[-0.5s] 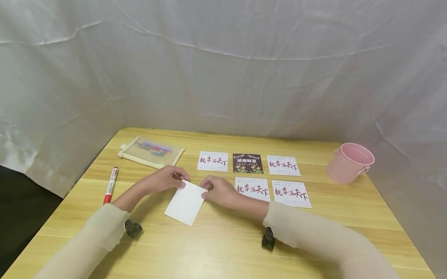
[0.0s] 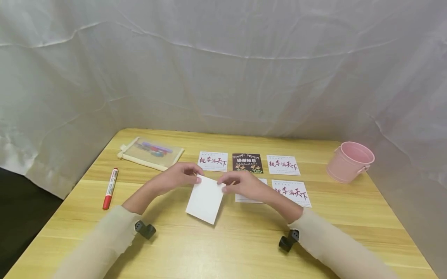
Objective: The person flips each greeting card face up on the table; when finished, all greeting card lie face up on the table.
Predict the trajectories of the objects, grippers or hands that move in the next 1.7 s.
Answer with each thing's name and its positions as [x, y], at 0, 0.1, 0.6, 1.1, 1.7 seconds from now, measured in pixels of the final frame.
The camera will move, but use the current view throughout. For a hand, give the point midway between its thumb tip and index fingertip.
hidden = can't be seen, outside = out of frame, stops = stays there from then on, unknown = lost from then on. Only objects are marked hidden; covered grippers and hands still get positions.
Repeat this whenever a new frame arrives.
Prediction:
white birthday greeting card: [205, 199] [212, 200] [234, 194] [243, 177] [222, 184]
left hand: [204, 178] [210, 178] [231, 173] [227, 166] [210, 168]
right hand: [221, 186] [227, 187] [251, 181] [261, 163] [241, 172]

